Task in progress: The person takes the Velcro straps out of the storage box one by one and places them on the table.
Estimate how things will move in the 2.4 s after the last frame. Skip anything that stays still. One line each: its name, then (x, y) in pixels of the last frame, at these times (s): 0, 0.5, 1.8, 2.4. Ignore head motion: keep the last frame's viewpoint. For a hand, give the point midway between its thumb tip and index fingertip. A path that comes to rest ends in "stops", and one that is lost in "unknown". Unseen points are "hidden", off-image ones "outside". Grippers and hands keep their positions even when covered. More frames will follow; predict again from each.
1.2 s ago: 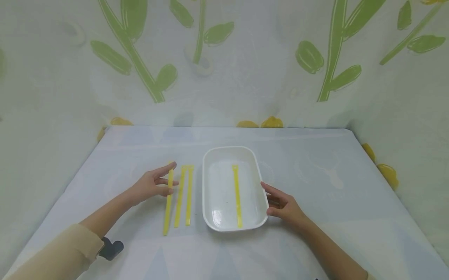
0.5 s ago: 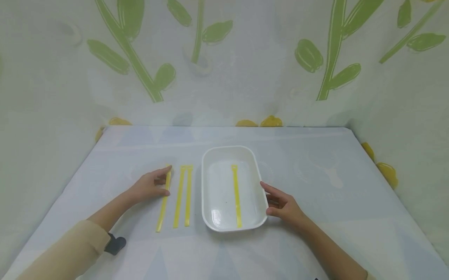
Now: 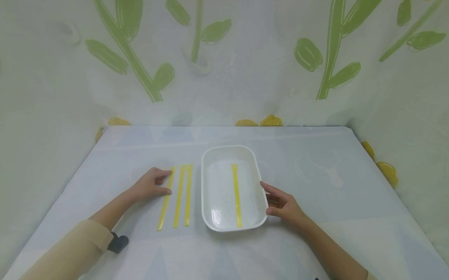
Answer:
left hand: (170, 182) (171, 179) (207, 148) (229, 155)

